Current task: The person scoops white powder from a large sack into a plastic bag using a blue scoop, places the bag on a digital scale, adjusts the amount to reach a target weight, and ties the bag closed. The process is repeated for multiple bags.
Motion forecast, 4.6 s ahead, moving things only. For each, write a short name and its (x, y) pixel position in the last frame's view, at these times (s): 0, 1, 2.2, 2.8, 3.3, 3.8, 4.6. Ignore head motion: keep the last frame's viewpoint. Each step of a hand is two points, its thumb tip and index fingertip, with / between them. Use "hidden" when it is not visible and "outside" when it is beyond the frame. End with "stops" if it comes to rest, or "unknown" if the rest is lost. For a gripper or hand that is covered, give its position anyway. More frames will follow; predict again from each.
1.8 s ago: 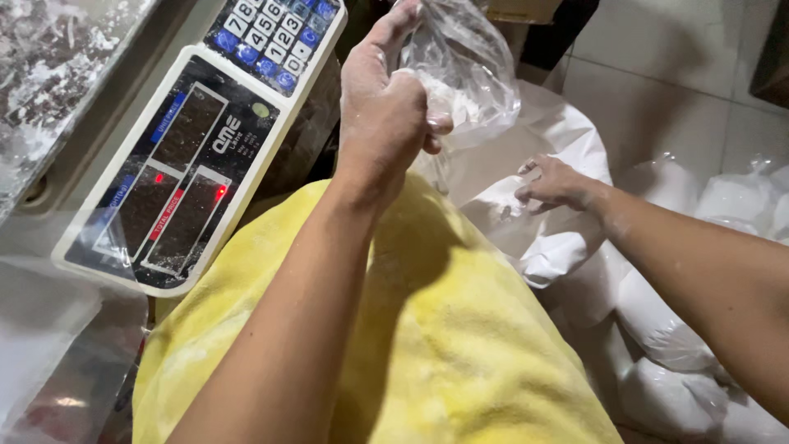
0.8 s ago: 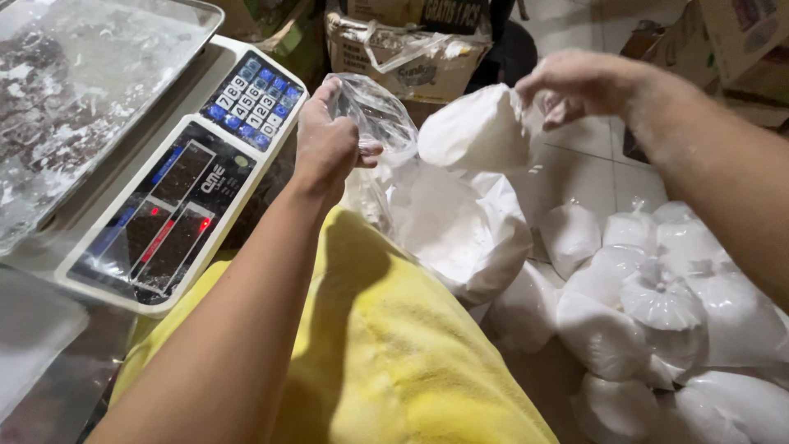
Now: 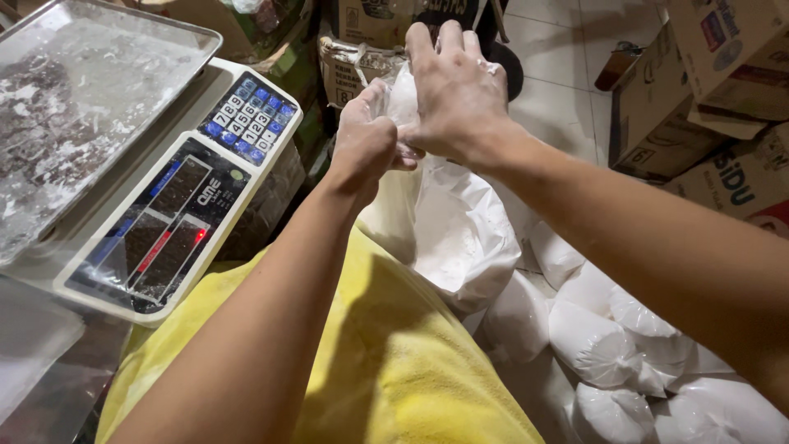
clear plastic bag of white powder: (390, 185) (365, 166) (341, 158) (343, 156) (344, 157) (352, 162) (357, 173)
translucent plastic scoop: (404, 96) (482, 174) (427, 217) (436, 253) (432, 274) (443, 264) (451, 176)
left hand: (385, 139)/(378, 83) (328, 147)/(325, 95) (299, 167)/(306, 123) (299, 167)/(307, 119) (300, 170)/(308, 123) (312, 176)/(315, 125) (315, 171)/(311, 125)
right hand: (408, 138)/(421, 52) (496, 163)/(540, 133) (440, 225)/(420, 204) (442, 267)/(441, 238) (436, 287)/(433, 268) (448, 255)/(443, 231) (479, 137)/(483, 142)

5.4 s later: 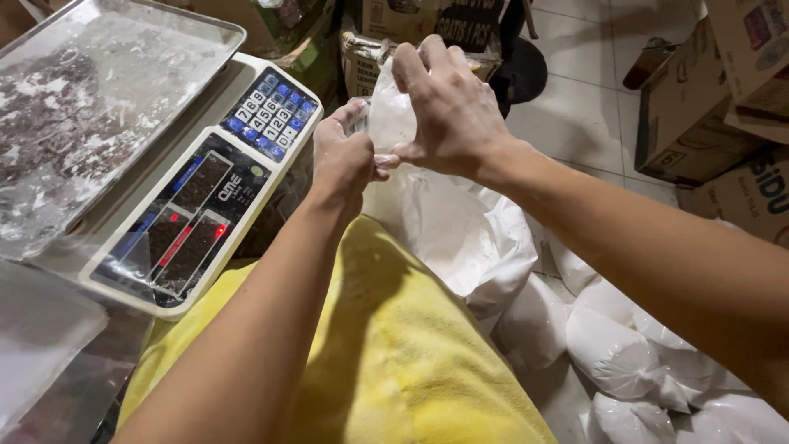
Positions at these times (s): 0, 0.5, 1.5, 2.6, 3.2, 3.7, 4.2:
clear plastic bag of white powder: (382, 179) (384, 161) (382, 161) outside outside outside (3, 44)
translucent plastic scoop: (392, 109) (472, 94) (438, 250) hidden hidden hidden hidden
left hand: (369, 148)/(381, 107) (348, 155)/(348, 107) (345, 172)/(347, 123) outside outside outside outside
right hand: (397, 148)/(404, 75) (491, 96)/(547, 40) (401, 160)/(406, 161) outside outside outside outside

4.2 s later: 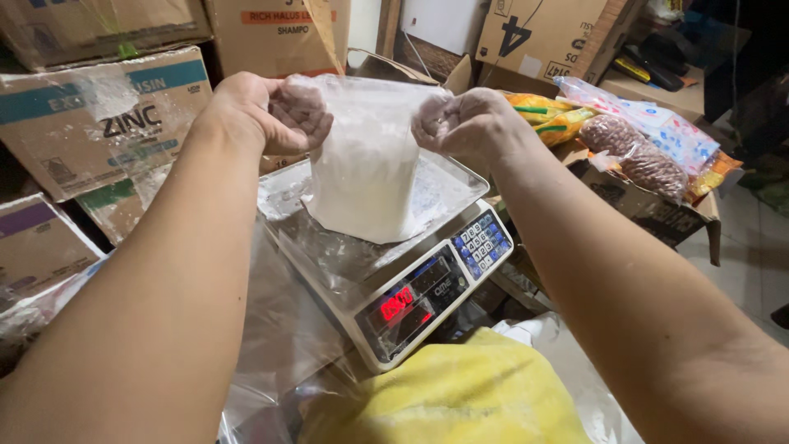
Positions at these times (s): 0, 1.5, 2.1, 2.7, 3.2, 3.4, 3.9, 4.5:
clear plastic bag of white powder: (366, 160) (369, 188) (369, 188) (369, 188) (369, 188) (369, 188) (369, 188) hidden
left hand: (291, 84)/(288, 83) (325, 254)/(308, 248) (340, 298)/(308, 285) (239, 328)/(219, 318) (372, 307)/(360, 287) (439, 319)/(432, 295) (578, 350)/(576, 330) (593, 395)/(573, 362)
right hand: (442, 111)/(436, 99) (406, 277)/(405, 256) (361, 373)/(356, 364) (340, 378)/(336, 360) (405, 346)/(398, 333) (459, 340)/(452, 327) (581, 373)/(575, 362) (591, 418)/(590, 412)

